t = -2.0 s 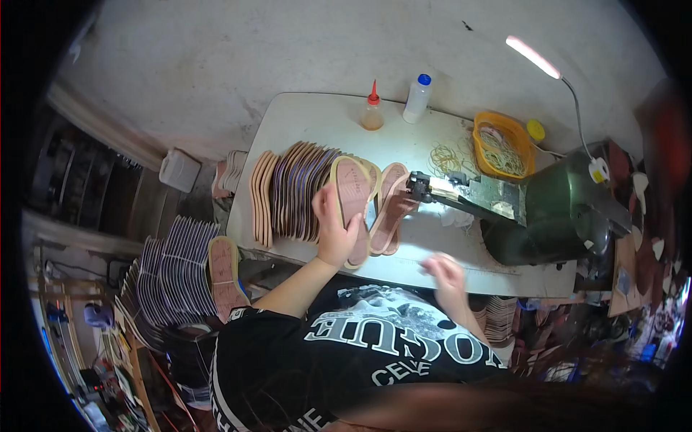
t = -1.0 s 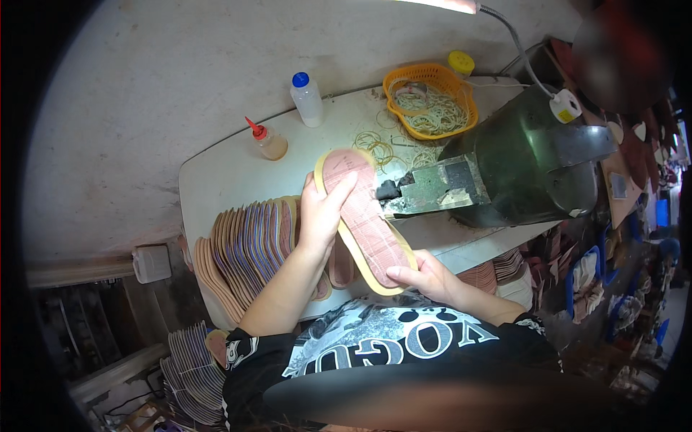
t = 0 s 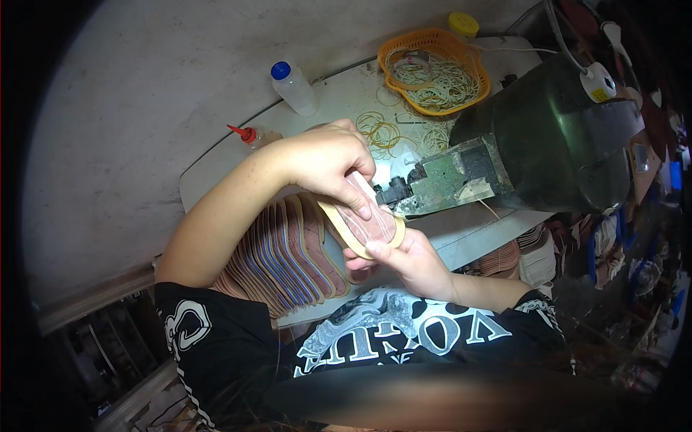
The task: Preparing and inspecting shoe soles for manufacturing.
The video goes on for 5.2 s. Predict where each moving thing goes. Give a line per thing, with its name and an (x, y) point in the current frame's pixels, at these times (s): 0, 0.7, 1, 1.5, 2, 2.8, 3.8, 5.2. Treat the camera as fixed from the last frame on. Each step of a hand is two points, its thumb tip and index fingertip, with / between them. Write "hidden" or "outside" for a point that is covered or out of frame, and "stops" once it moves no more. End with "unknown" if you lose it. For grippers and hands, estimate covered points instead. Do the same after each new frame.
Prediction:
pink insole with tan edging: (351, 205) (343, 216) (330, 233) (332, 264) (348, 271) (399, 257) (359, 206) (350, 264)
left hand: (362, 217)/(348, 186) (358, 212)/(351, 199) (362, 218)/(341, 211) (370, 217)/(360, 232) (368, 210)/(372, 223) (367, 198)/(357, 235) (359, 186)/(331, 129) (365, 230)/(348, 234)
right hand: (375, 236)/(355, 237) (381, 231)/(355, 230) (383, 224)/(357, 225) (386, 216)/(367, 222) (381, 212)/(367, 214) (413, 301)/(398, 281) (368, 251)/(356, 251) (379, 218)/(365, 222)

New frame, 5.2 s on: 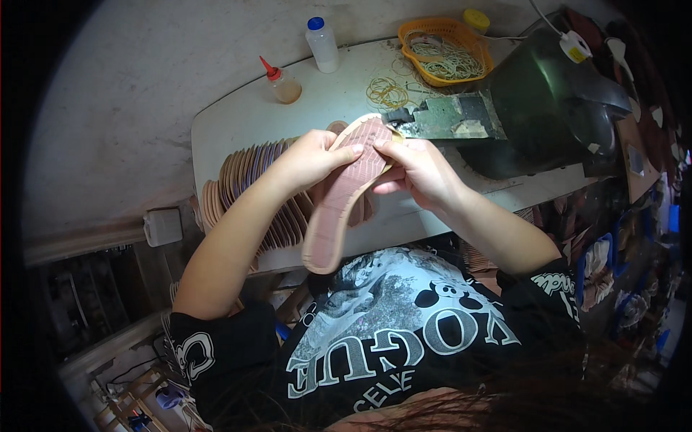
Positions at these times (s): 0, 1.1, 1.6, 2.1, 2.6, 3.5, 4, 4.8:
pink insole with tan edging: (346, 189) (332, 160) (318, 207) (348, 164) (339, 174) hidden hidden (340, 118)
pink insole with tan edging: (311, 195) (311, 195) (311, 195) (311, 195) (287, 194) (327, 179) (351, 150) (372, 129)
left hand: (366, 154)/(348, 164) (317, 126)/(324, 130) (313, 206)/(310, 191) (339, 207)/(323, 195) (301, 188)/(297, 191) (327, 148)/(326, 130) (345, 138)/(342, 122) (349, 105)/(349, 101)
right hand: (381, 143)/(367, 151) (359, 230)/(353, 227) (341, 225)/(345, 213) (352, 207)/(360, 181) (358, 232)/(348, 195) (377, 179)/(366, 173) (378, 179)/(361, 181) (400, 165)/(392, 163)

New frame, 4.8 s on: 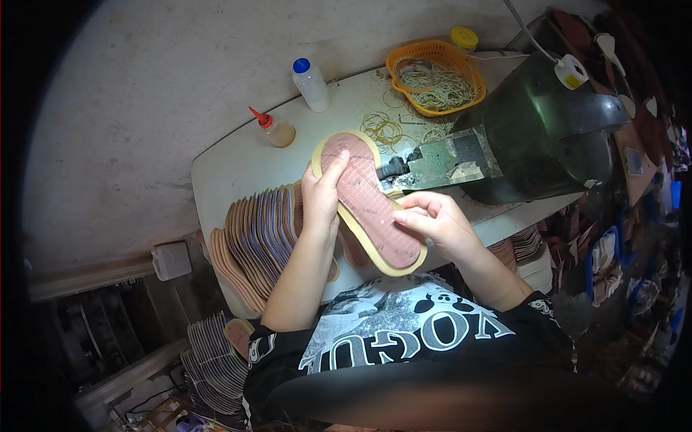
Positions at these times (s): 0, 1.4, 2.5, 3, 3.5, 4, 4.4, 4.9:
pink insole with tan edging: (368, 203) (337, 134) (329, 206) (366, 232) (391, 221) (366, 213) (350, 177) (318, 144)
left hand: (344, 154)/(344, 147) (363, 186)/(357, 173) (357, 198)/(344, 211) (371, 196)/(359, 224) (362, 178)/(338, 207) (367, 194)/(358, 169) (358, 173)/(343, 157) (356, 170)/(347, 165)
right hand: (399, 215)/(390, 211) (374, 215)/(355, 221) (377, 197)/(359, 203) (382, 202)/(368, 209) (396, 261)/(386, 253) (376, 230)/(366, 222) (367, 234)/(354, 231) (373, 203)/(355, 217)

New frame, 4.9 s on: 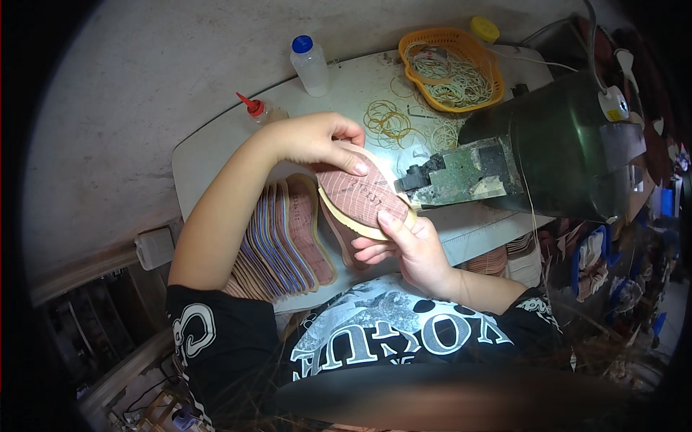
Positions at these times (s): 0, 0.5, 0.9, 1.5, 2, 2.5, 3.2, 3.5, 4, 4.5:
pink insole with tan edging: (351, 181) (334, 212) (377, 260) (390, 233) (376, 202) (339, 290) (346, 307) (326, 279) (342, 218) (333, 249)
pink insole with tan edging: (307, 232) (307, 232) (307, 232) (307, 232) (307, 232) (307, 232) (307, 232) (307, 232) (307, 232) (286, 230)
left hand: (365, 175)/(353, 165) (344, 191)/(326, 190) (376, 222)/(371, 235) (376, 208)/(365, 217) (359, 156)/(347, 170) (307, 233)/(328, 228) (321, 254)/(343, 256) (275, 256)/(274, 242) (308, 241)/(291, 232) (295, 253)/(290, 264)
right hand: (385, 215)/(362, 227) (390, 199)/(366, 205) (391, 214)/(372, 215) (404, 262)/(389, 247) (397, 247)/(383, 247) (380, 346)/(357, 318) (381, 327)/(375, 330) (363, 303)/(361, 305) (366, 254)/(365, 222) (339, 293)/(331, 252)

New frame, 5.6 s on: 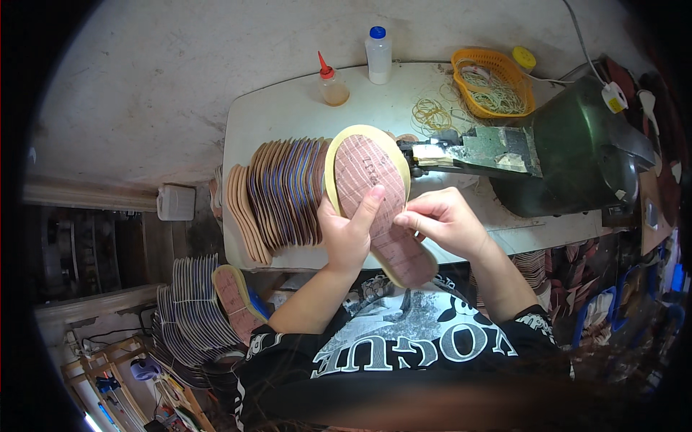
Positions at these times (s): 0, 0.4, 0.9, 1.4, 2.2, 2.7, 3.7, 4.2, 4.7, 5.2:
pink insole with tan edging: (378, 205) (414, 191) (439, 163) (434, 133) (413, 85) (401, 110) (393, 196) (430, 221) (442, 184) (433, 153)
left hand: (377, 189)/(363, 172) (387, 141)/(387, 130) (403, 118)/(402, 113) (403, 104)/(381, 86) (414, 148)/(399, 137) (413, 150)/(394, 149) (420, 161)/(409, 177) (418, 152)/(413, 176) (420, 124)/(386, 144) (423, 151)/(422, 136)
right hand: (400, 221)/(398, 222) (433, 167)/(413, 179) (443, 201)/(427, 203) (430, 188)/(415, 195) (434, 164)/(409, 181) (439, 157)/(415, 173) (435, 156)/(419, 166) (432, 155)/(415, 162) (431, 210)/(418, 202) (432, 178)/(418, 177)

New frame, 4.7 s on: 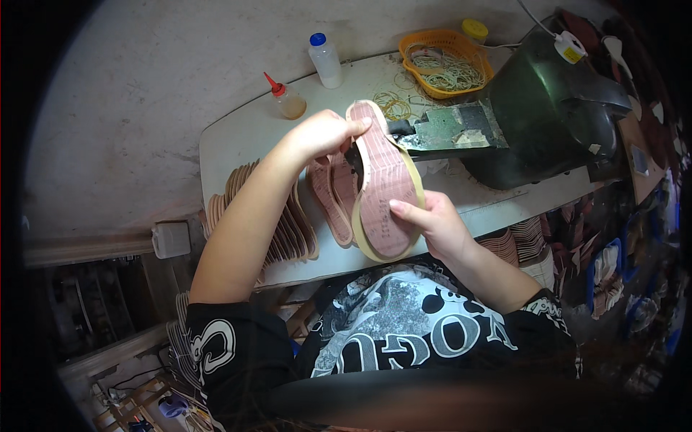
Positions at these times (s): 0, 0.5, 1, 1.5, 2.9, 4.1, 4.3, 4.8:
pink insole with tan edging: (384, 181) (369, 153) (365, 156) (357, 143) (378, 173) (252, 246) (241, 256) (223, 265)
left hand: (372, 122)/(343, 148) (378, 148)/(377, 133) (367, 131)/(350, 104) (364, 135)/(363, 128) (372, 150)/(362, 160) (293, 231)/(286, 213) (276, 232)/(271, 220) (238, 231)/(228, 222)
right hand: (395, 205)/(383, 199) (392, 173)/(380, 174) (373, 188)/(359, 194) (385, 155)/(366, 166) (403, 213)/(391, 207) (333, 232)/(323, 222) (317, 236)/(324, 228) (266, 206)/(282, 209)

